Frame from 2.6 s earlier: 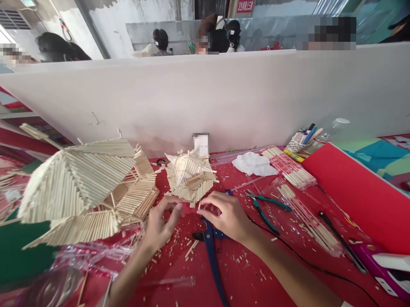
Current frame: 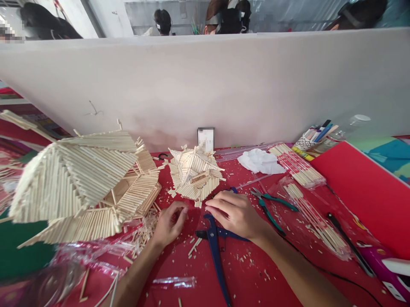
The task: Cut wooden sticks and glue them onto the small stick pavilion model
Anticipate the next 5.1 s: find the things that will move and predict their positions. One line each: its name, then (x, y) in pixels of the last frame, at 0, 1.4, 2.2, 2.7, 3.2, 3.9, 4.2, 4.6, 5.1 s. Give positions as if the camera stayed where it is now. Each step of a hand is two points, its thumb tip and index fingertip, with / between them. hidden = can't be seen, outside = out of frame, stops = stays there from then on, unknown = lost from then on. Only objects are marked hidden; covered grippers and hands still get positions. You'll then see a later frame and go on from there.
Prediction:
blue-handled cutter: (213, 240) (213, 240) (216, 246) (231, 232) (235, 229) (229, 234) (227, 234) (223, 233) (220, 233)
short wooden stick: (195, 246) (195, 246) (193, 241) (192, 236) (208, 239) (212, 245) (214, 247) (218, 290) (218, 290)
left hand: (184, 209)/(187, 209) (184, 233)/(188, 233) (191, 225)/(191, 224) (194, 236)/(198, 222) (209, 238)/(205, 233) (211, 238)/(210, 217) (209, 237)/(210, 220) (196, 233)/(208, 218) (198, 233)/(208, 225)
right hand: (208, 207)/(206, 208) (220, 233)/(224, 222) (211, 262)/(218, 226) (236, 248)/(225, 226) (243, 243)/(226, 222) (231, 243)/(217, 232) (226, 240)/(221, 238) (220, 238)/(223, 233) (218, 239)/(222, 233)

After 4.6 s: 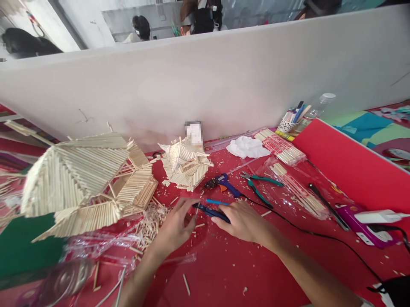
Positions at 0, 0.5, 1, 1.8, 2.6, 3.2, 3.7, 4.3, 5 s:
blue-handled cutter: (218, 215) (216, 216) (217, 216) (214, 214) (214, 224) stops
blue hot glue gun: (223, 180) (223, 180) (223, 180) (223, 180) (223, 180) (222, 181) (229, 174) (234, 176) (229, 177)
left hand: (192, 216)/(202, 202) (194, 215)/(202, 207) (196, 216)/(204, 209) (181, 215)/(197, 213) (176, 210)/(187, 207) (178, 213)/(187, 205) stops
right hand: (214, 217)/(218, 214) (212, 218)/(217, 215) (213, 220)/(219, 215) (211, 219)/(220, 212) (208, 232)/(219, 211) (228, 191)/(231, 186) (239, 186)/(239, 184) (247, 190)/(248, 186) (236, 185)/(232, 182)

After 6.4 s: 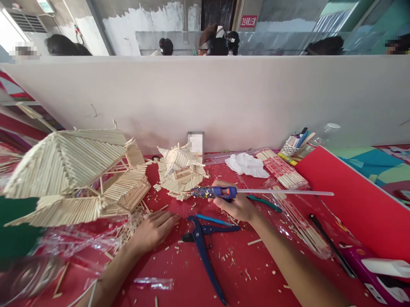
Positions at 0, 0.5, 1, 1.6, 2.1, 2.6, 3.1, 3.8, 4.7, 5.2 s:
left hand: (172, 223)/(180, 221) (171, 222)/(178, 220) (169, 222)/(178, 220) (171, 222)/(178, 220) (170, 222)/(178, 220) (171, 222)/(178, 220) (170, 222)/(178, 220) (175, 201)/(181, 198) (181, 201)/(186, 198) (179, 201)/(185, 197)
right hand: (212, 199)/(217, 202) (212, 197)/(219, 200) (216, 192)/(224, 197) (210, 199)/(224, 204) (209, 202)/(223, 205) (211, 200)/(224, 203) (213, 199)/(221, 202) (213, 196)/(218, 202) (214, 198)/(223, 203) (215, 198)/(218, 203)

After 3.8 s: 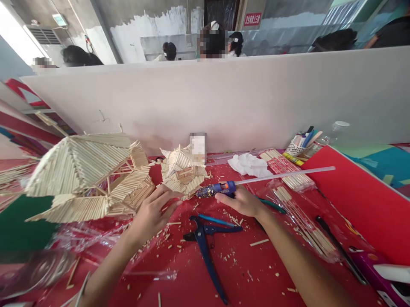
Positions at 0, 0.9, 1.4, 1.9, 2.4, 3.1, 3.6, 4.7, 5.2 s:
blue hot glue gun: (220, 189) (221, 192) (222, 192) (222, 193) (223, 200) (221, 197) stops
left hand: (176, 201)/(182, 198) (182, 201)/(188, 198) (180, 201)/(187, 197) (181, 202)/(186, 198) (183, 202)/(188, 200) (171, 207)/(167, 217) (169, 197)/(169, 196) (167, 198)/(168, 188) (165, 200)/(166, 191)
right hand: (214, 196)/(219, 203) (215, 199)/(224, 204) (216, 198)/(219, 203) (221, 207)/(224, 204) (232, 211)/(236, 210) unknown

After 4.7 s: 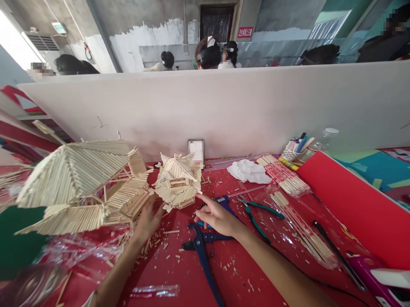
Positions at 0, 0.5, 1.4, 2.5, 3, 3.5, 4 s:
left hand: (165, 206)/(166, 194) (163, 207)/(164, 198) (164, 203)/(163, 195) (141, 225)/(160, 221) (147, 222)/(160, 218) (139, 223)/(157, 214) (144, 221)/(159, 216)
right hand: (195, 213)/(193, 196) (192, 220)/(186, 204) (193, 227)/(187, 204) (208, 232)/(205, 234) (208, 229)/(206, 231) (211, 232)/(213, 233) (215, 234)/(220, 233)

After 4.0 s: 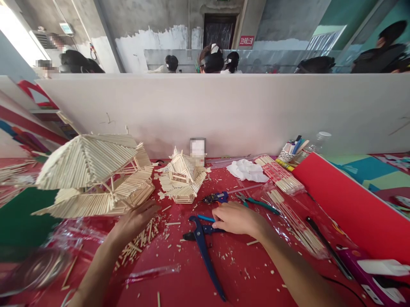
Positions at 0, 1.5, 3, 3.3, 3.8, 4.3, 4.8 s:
left hand: (147, 212)/(161, 209) (148, 214)/(162, 209) (167, 208)/(167, 202) (166, 206)/(165, 204) (167, 204)/(164, 208) (167, 204)/(161, 201) (168, 241)/(166, 254)
right hand: (215, 225)/(219, 224) (221, 217)/(221, 220) (221, 221)/(226, 224) stops

